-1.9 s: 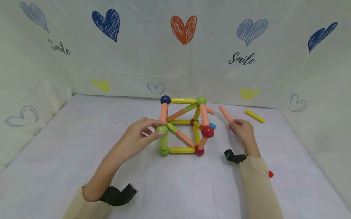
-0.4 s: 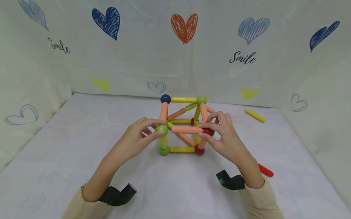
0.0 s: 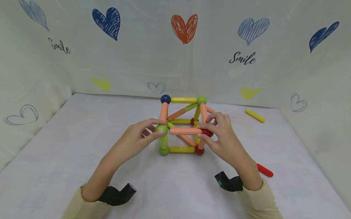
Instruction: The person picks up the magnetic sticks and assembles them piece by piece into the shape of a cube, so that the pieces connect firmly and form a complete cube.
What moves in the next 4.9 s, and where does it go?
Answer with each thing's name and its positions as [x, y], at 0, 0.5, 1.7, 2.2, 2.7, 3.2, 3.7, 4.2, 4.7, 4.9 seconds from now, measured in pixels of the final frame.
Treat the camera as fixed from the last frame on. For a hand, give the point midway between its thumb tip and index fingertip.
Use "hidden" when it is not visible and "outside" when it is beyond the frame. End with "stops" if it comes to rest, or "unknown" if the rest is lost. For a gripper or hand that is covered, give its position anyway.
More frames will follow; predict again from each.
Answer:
long peach magnetic stick: [209, 109] [209, 109] [209, 109] [209, 109] [208, 109] [209, 110] [212, 113] [213, 130] [212, 134] [211, 136]
short blue magnetic stick: [212, 126] [212, 126] [212, 126] [212, 126] [212, 126] [212, 126] [212, 126] [215, 139] [212, 137] [212, 137]
right hand: [197, 134] [195, 134] [217, 117] [216, 111] [212, 111] [214, 112] [218, 116] [213, 130] [202, 136] [203, 136]

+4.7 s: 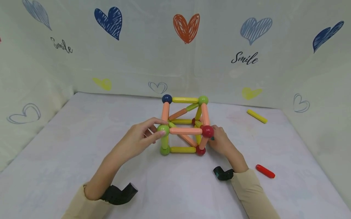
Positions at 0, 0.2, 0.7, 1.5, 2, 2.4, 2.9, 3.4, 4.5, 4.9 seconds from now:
long peach magnetic stick: [213, 134] [212, 136] [211, 140] [227, 118] [178, 154] [180, 146] stops
right hand: [203, 136] [204, 137] [208, 135] [240, 117] [182, 152] [182, 142] [181, 141] [183, 141] [213, 140] [213, 141]

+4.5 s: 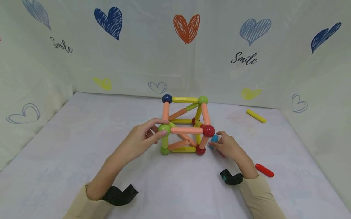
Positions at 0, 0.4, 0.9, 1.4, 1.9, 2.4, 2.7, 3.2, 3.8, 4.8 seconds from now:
short blue magnetic stick: [214, 139] [215, 140] [224, 124] [205, 144] [196, 143] [197, 141] [198, 141] [199, 139] [199, 138] [200, 149]
right hand: [213, 140] [213, 141] [220, 126] [201, 146] [193, 146] [192, 145] [192, 144] [194, 143] [199, 144] [262, 122]

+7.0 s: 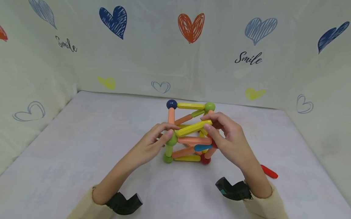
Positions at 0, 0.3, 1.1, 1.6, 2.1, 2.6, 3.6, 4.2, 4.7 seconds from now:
short red magnetic stick: [269, 172] [269, 172] [269, 172] [267, 171] [256, 153] [227, 118] [213, 111] [213, 108] [206, 110]
right hand: [202, 124] [195, 118] [247, 145] [263, 169] [250, 155] [224, 121] [209, 113] [215, 103] [208, 106]

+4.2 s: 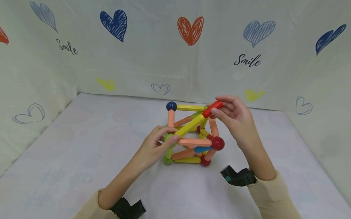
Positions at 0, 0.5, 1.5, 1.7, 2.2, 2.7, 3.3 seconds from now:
long peach magnetic stick: [195, 142] [195, 142] [195, 142] [195, 142] [195, 142] [194, 140] [195, 127]
long peach magnetic stick: [184, 154] [184, 154] [184, 154] [184, 154] [184, 154] [183, 152] [184, 142]
short blue magnetic stick: [203, 149] [203, 149] [203, 149] [203, 149] [203, 149] [202, 147] [202, 134]
long yellow magnetic stick: [190, 126] [190, 126] [190, 126] [190, 126] [190, 126] [186, 126] [188, 116]
short red magnetic stick: [213, 109] [205, 111] [204, 112] [203, 113] [203, 114] [202, 112] [202, 105]
magnetic stick-and-ball cube frame: [192, 135] [192, 135] [192, 135] [192, 135] [192, 135] [191, 133] [192, 124]
left hand: [177, 136] [177, 134] [177, 134] [177, 134] [177, 134] [177, 132] [179, 121]
right hand: [214, 104] [208, 107] [208, 109] [207, 109] [207, 112] [206, 108] [206, 103]

